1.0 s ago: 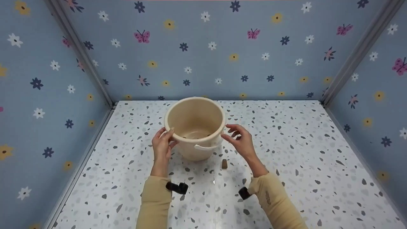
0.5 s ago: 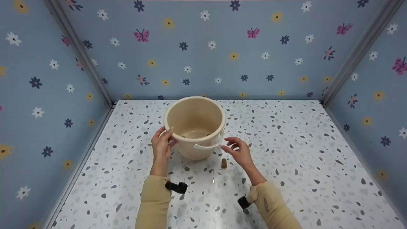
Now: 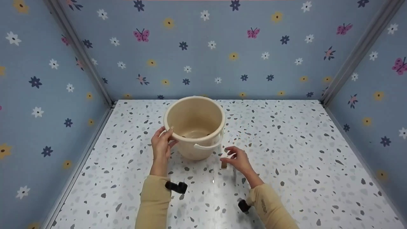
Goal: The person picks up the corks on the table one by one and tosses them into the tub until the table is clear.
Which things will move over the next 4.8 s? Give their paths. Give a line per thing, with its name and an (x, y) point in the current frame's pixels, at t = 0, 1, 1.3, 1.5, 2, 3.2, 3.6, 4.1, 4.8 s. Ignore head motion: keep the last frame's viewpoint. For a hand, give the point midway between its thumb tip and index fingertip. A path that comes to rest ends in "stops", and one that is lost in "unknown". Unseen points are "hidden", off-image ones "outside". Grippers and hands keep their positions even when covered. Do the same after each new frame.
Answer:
small brown cork: (224, 164) (224, 164) (224, 164) (224, 164) (226, 162) (227, 147) (224, 136) (217, 123) (211, 117)
right hand: (219, 151) (219, 159) (219, 160) (220, 159) (221, 157) (221, 143) (219, 134) (212, 120) (205, 114)

